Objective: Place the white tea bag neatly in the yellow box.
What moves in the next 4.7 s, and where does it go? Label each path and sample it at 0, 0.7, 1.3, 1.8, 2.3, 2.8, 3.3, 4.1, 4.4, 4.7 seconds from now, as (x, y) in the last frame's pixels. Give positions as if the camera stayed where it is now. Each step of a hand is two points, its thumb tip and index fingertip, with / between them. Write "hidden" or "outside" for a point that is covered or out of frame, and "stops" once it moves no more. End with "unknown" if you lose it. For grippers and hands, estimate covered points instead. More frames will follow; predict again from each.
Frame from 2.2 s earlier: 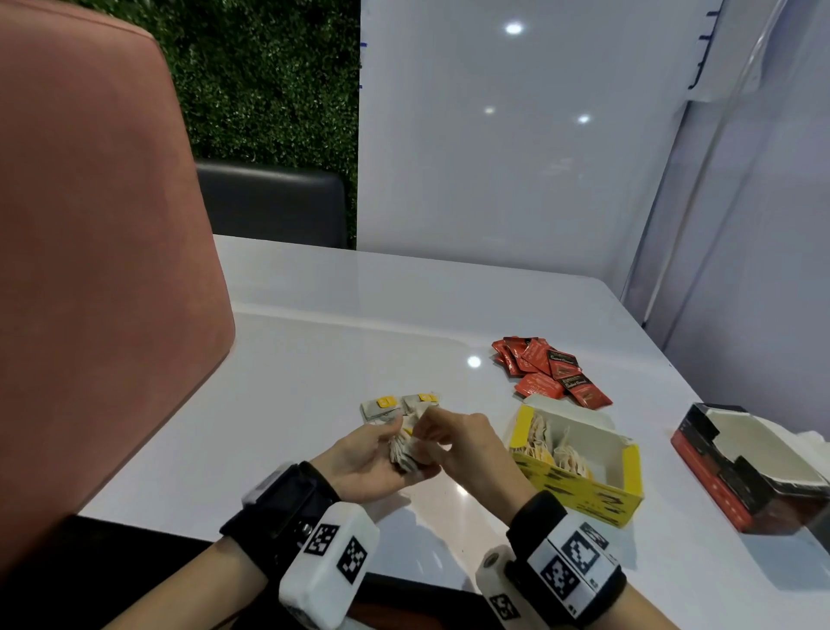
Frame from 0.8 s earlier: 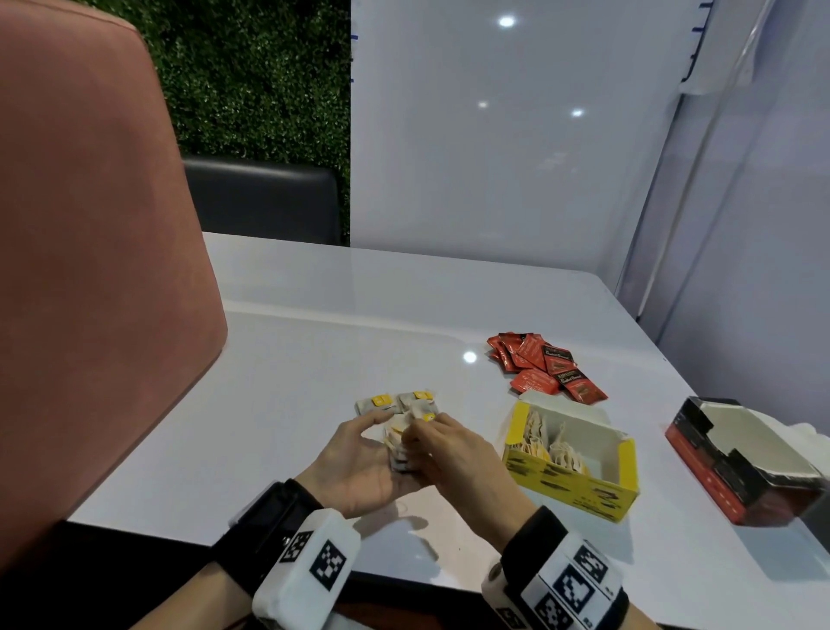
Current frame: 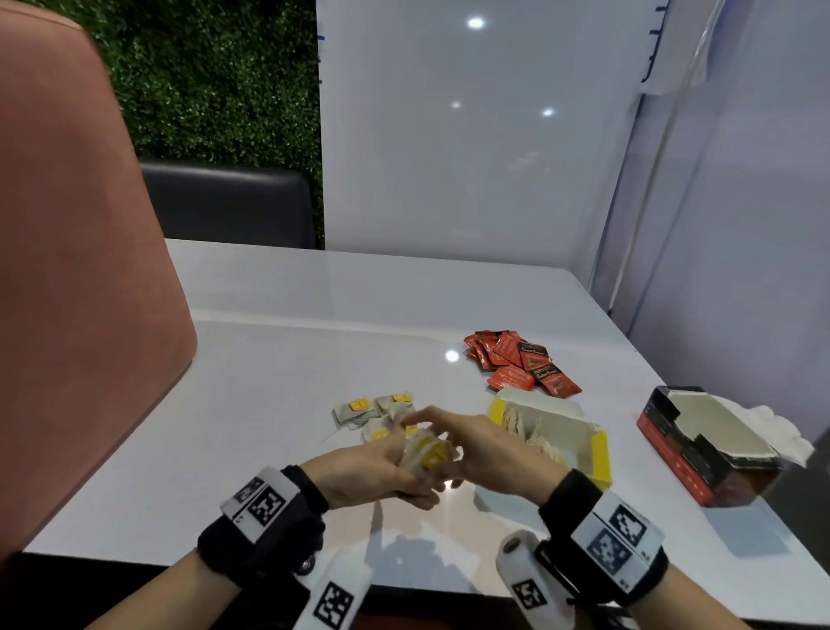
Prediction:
yellow tea box: (560, 442) (553, 454) (542, 450) (543, 437) (558, 450) stops
stack of white tea bags: (425, 452) (575, 422) (537, 445) (547, 434) (544, 436) hidden hidden hidden hidden hidden
bunch of white tea bags with yellow tags: (375, 414) (375, 414) (375, 414) (375, 414) (375, 414) (379, 423) (368, 418) (396, 414) stops
left hand: (438, 489)/(443, 450) (514, 423)/(473, 368) (497, 428)/(503, 423) (490, 432)/(503, 419) (483, 410)/(460, 393) (343, 477)/(336, 428) (353, 431)/(348, 395) (367, 410)/(359, 400) (378, 385)/(380, 379) (387, 389)/(379, 391)
right hand: (426, 467)/(402, 415) (573, 419)/(559, 417) (531, 434)/(516, 427) (567, 429)/(564, 432) (562, 427)/(555, 424) (407, 424)/(413, 404) (395, 421)/(384, 401) (412, 411)/(428, 404) (418, 408)/(408, 389) (410, 401)/(398, 401)

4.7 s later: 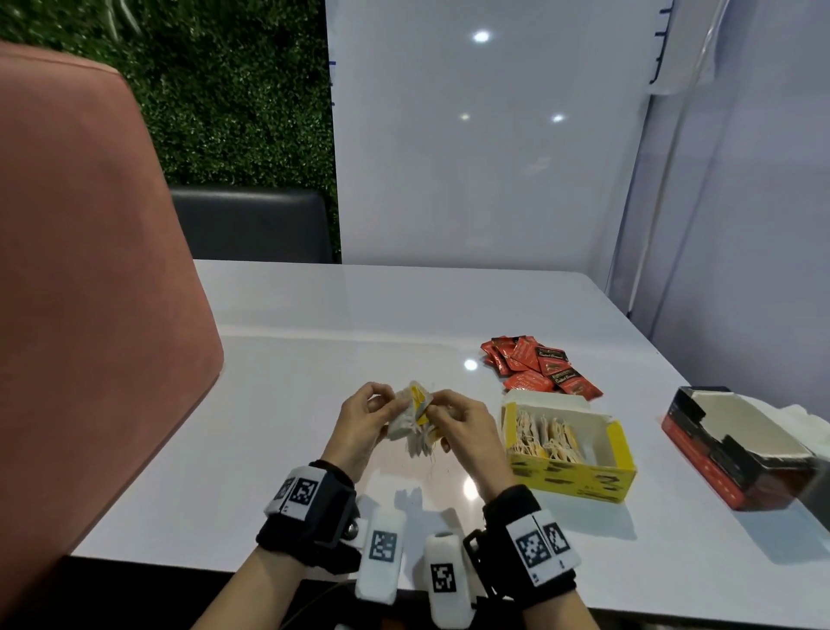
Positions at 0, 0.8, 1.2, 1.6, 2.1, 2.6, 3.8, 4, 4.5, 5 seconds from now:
bunch of white tea bags with yellow tags: (415, 416) (408, 420) (400, 432) (401, 434) (402, 435) (390, 443) (382, 447) (384, 448) (376, 467) (382, 447)
left hand: (406, 395)/(397, 397) (374, 451)/(410, 432) (388, 438)/(408, 406) (401, 435)/(410, 423) (385, 389)/(433, 418) (401, 430)/(420, 432) (396, 435)/(412, 444) (400, 437)/(414, 445) (396, 431)/(405, 446) (385, 418)/(407, 423)
right hand: (428, 406)/(417, 407) (425, 401)/(425, 410) (411, 423)/(418, 426) (416, 411)/(418, 391) (397, 408)/(402, 406) (420, 407)/(412, 402) (418, 412)/(410, 421) (409, 434)/(414, 435) (428, 397)/(437, 403) (401, 433)/(402, 419)

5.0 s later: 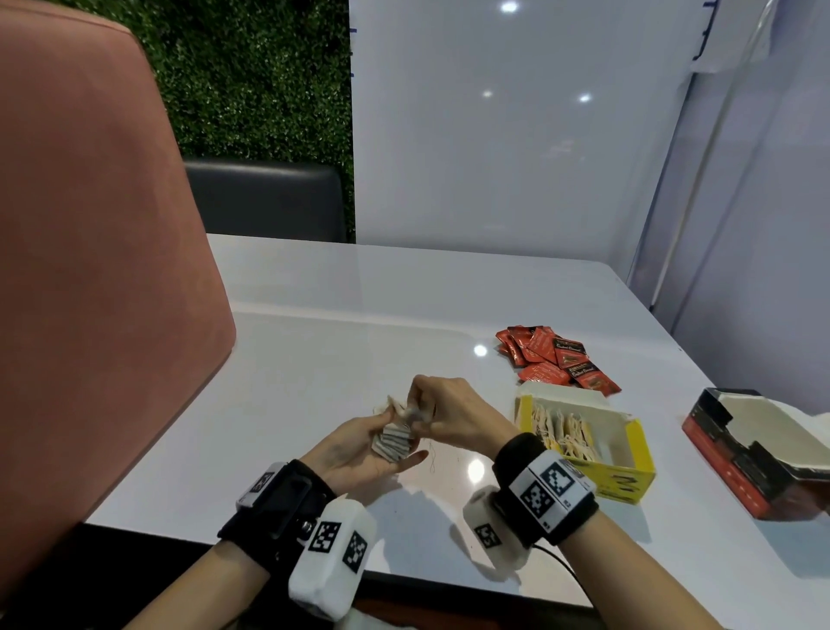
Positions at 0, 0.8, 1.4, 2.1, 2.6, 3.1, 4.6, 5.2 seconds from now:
bunch of white tea bags with yellow tags: (394, 436) (382, 431) (387, 454) (395, 436) (399, 431) (396, 427) (397, 429) (433, 441)
left hand: (396, 405)/(419, 412) (401, 413)/(400, 408) (412, 433)/(415, 428) (396, 389)/(428, 409) (398, 394)/(433, 406) (392, 392)/(428, 410) (417, 416)/(428, 411) (434, 466)/(410, 363)
right hand: (413, 421)/(414, 407) (431, 404)/(412, 374) (445, 385)/(435, 378) (427, 428)/(408, 407) (410, 406)/(420, 401) (404, 432)/(409, 405) (432, 402)/(411, 398) (451, 459)/(416, 389)

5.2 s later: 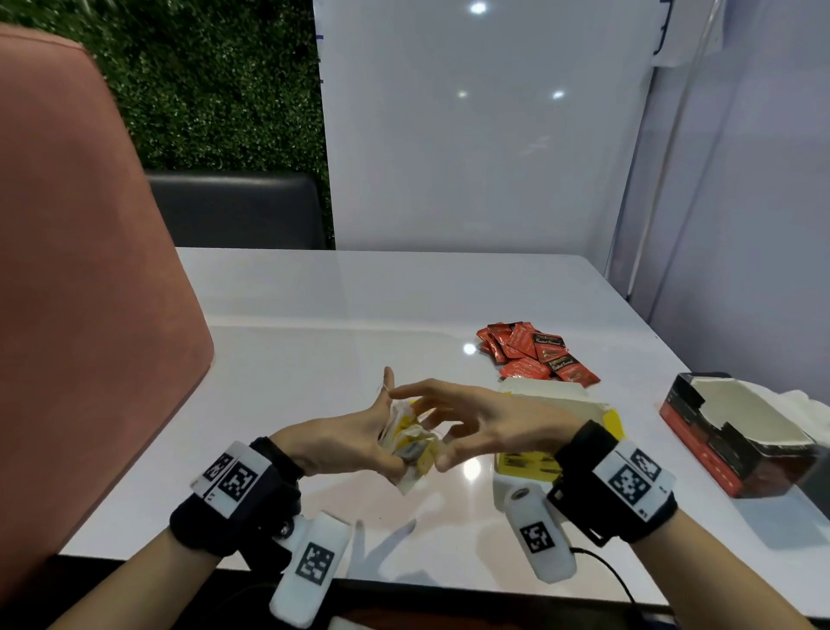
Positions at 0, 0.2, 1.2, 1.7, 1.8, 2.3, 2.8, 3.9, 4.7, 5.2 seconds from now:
bunch of white tea bags with yellow tags: (411, 444) (430, 437) (591, 374) (588, 436) (591, 442) (582, 448) (585, 437) (588, 448) (566, 441) (573, 445)
left hand: (412, 469)/(387, 368) (428, 468)/(415, 370) (564, 392)/(579, 372) (507, 408)/(494, 373) (498, 407)/(487, 376) (499, 411)/(484, 378) (495, 406)/(486, 408) (498, 416)/(502, 422) (491, 412)/(496, 416) (368, 376)/(376, 374)
right hand: (428, 462)/(391, 393) (441, 458)/(418, 401) (586, 405)/(568, 369) (573, 431)/(559, 429) (577, 437)/(565, 434) (584, 456)/(557, 457) (595, 445)/(562, 434) (595, 441)/(580, 431) (577, 453)/(572, 458) (502, 375)/(498, 380)

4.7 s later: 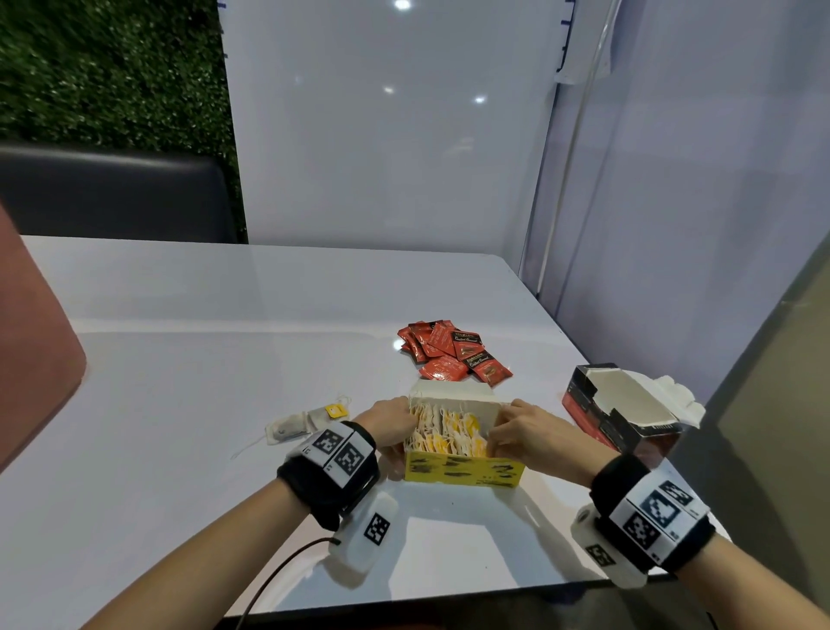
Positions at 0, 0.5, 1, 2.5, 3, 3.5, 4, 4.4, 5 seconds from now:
yellow tea box: (463, 447) (445, 451) (445, 451) (445, 451) (445, 451) (464, 453) (464, 451) (421, 437) (336, 434)
white tea bag with string: (287, 427) (287, 427) (278, 422) (304, 419) (376, 412) (490, 424) (497, 446) hidden hidden
white tea bag with yellow tag: (328, 414) (328, 414) hidden (304, 402) (384, 396) (490, 415) (501, 446) hidden hidden
left hand: (409, 415)/(414, 418) (278, 385)/(288, 381) (284, 424)/(276, 427) (301, 394)/(328, 401) (377, 404)/(337, 335) (432, 420)/(406, 396) (410, 417)/(418, 412) (369, 411)/(373, 411) (287, 426)/(302, 398)
right hand: (489, 448)/(484, 454) (417, 378)/(413, 382) (318, 405)/(319, 396) (330, 425)/(311, 412) (382, 417)/(360, 368) (491, 401)/(475, 402) (478, 437)/(474, 436) (469, 401)/(444, 385) (407, 420)/(398, 407)

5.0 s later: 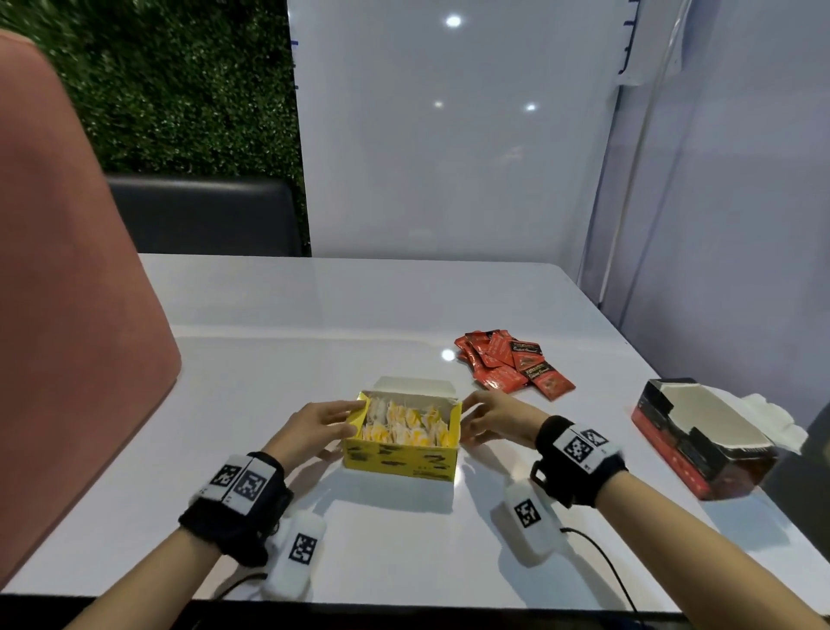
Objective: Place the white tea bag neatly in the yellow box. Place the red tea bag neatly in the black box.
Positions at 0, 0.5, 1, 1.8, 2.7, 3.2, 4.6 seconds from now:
yellow tea box: (403, 436) (400, 426) (401, 434) (399, 430) (325, 340) stops
pile of red tea bags: (510, 362) (510, 362) (510, 362) (510, 362) (483, 339) (438, 381) (356, 481)
black and red tea box: (707, 436) (707, 436) (707, 436) (707, 436) (707, 436) (707, 436) (515, 407)
left hand: (354, 427)/(367, 401) (362, 428)/(364, 405) (369, 474)/(379, 374) (356, 434)/(398, 415) (279, 345)/(310, 332) (363, 322)/(369, 280) (355, 502)/(357, 426)
right hand: (467, 428)/(458, 415) (454, 344)/(444, 346) (446, 423)/(435, 410) (444, 432)/(430, 417) (491, 369)/(476, 322) (456, 434)/(423, 371) (510, 427)/(501, 426)

